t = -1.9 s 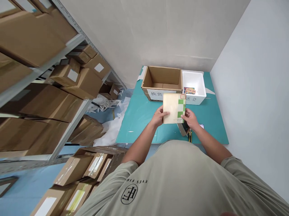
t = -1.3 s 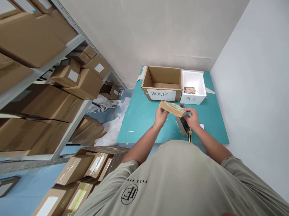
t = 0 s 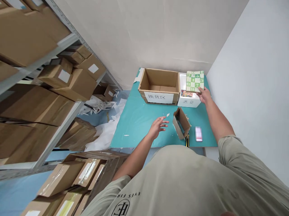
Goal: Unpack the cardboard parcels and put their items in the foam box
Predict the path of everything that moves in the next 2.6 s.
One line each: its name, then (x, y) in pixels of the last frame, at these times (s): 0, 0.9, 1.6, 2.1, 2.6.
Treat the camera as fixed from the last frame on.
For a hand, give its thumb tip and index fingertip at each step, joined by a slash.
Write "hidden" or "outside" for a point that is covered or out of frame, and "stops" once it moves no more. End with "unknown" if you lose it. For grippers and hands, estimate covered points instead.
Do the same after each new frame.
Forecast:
green and cream patterned box: (195, 82) (189, 93) stops
empty cardboard packaging box: (182, 123) (179, 123) (167, 121) (202, 141) (243, 194)
left hand: (164, 116)/(165, 118) (165, 120)/(164, 121) (164, 139)/(169, 126) (183, 138)/(191, 136) (219, 169)/(216, 162)
right hand: (196, 87)/(198, 86) (182, 122)/(184, 121) (178, 123)/(179, 124) (214, 143)/(206, 138) (240, 199)/(244, 192)

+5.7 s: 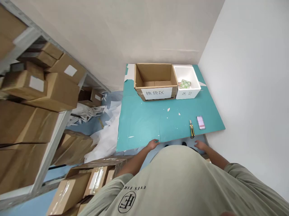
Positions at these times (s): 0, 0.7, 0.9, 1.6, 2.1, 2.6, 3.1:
left hand: (160, 143)/(159, 141) (162, 147)/(160, 146) (157, 152)/(153, 152) (120, 191)/(118, 192) (108, 211)/(108, 211) outside (83, 212)/outside
right hand: (192, 146)/(194, 144) (181, 125)/(182, 125) (175, 120)/(175, 119) (128, 145)/(131, 141) (99, 170)/(105, 161) (86, 178)/(77, 176) (92, 182)/(72, 184)

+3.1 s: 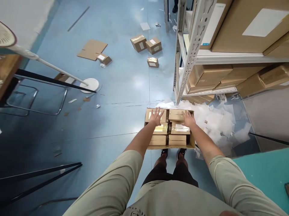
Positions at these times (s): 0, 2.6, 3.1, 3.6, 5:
taped cardboard parcel with white label: (156, 116) (237, 184) (254, 205) stops
taped brown cardboard parcel: (177, 116) outside outside stops
left hand: (164, 125)/(164, 110) (239, 181)/(232, 168) unknown
right hand: (181, 124)/(182, 112) outside (246, 201)/(259, 199) (193, 150)/(198, 139) (165, 141)/(166, 140)

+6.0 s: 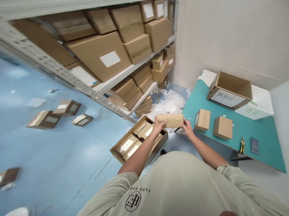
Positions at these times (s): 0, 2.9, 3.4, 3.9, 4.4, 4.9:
taped brown cardboard parcel: (223, 128) (213, 124) (215, 123) (217, 121) (215, 121) (211, 121)
narrow taped cardboard parcel: (170, 121) (234, 131) (231, 130) (229, 129) stops
left hand: (165, 121)/(158, 113) (211, 135)/(213, 124) (216, 129)/(209, 120) (216, 127)/(212, 118) (219, 134)/(220, 127) (215, 134)/(216, 126)
right hand: (180, 124)/(181, 118) (235, 137)/(234, 134) (231, 136)/(232, 132) (229, 136)/(230, 132) (230, 136)/(231, 133) (233, 151)/(237, 151)

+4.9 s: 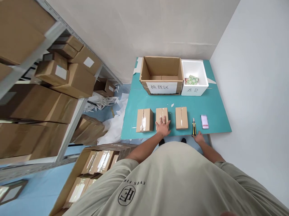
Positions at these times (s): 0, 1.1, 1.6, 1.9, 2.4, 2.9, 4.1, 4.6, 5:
yellow and black utility knife: (194, 127) (198, 121) (183, 112) (183, 113) (183, 114) (184, 118) (200, 125) (200, 122) (197, 116)
left hand: (170, 131)/(170, 121) (177, 133)/(183, 127) (180, 133)/(184, 128) (180, 133)/(184, 129) (180, 133)/(183, 129) (182, 131)/(184, 128) (182, 120)/(187, 116) (179, 121)/(184, 111) (179, 120)/(180, 110)
right hand: (193, 135)/(198, 133) (198, 129)/(199, 127) (185, 117)/(186, 114) (184, 118)/(187, 114) (183, 121)/(186, 113) (187, 125)/(187, 118) (199, 134)/(200, 128) (196, 130)/(198, 124) (192, 125)/(195, 117)

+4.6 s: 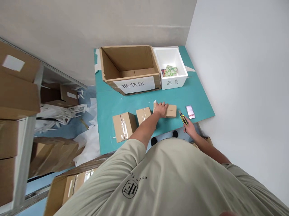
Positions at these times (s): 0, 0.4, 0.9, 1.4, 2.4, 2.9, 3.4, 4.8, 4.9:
yellow and black utility knife: (183, 118) (180, 113) (179, 111) (178, 110) (184, 115) (186, 119) (184, 118) (178, 114) (178, 116)
left hand: (165, 117)/(168, 105) (165, 116)/(164, 106) (165, 116)/(164, 106) (165, 116)/(164, 105) (167, 116)/(162, 102) (167, 118)/(165, 111) (164, 119)/(166, 107) (164, 118)/(163, 108) (164, 118)/(163, 108)
right hand: (183, 123)/(184, 116) (179, 118)/(180, 110) (180, 115)/(179, 108) (180, 115)/(179, 108) (185, 121)/(184, 113) (185, 124)/(187, 118) (183, 123)/(184, 116) (179, 119)/(177, 112) (180, 120)/(177, 113)

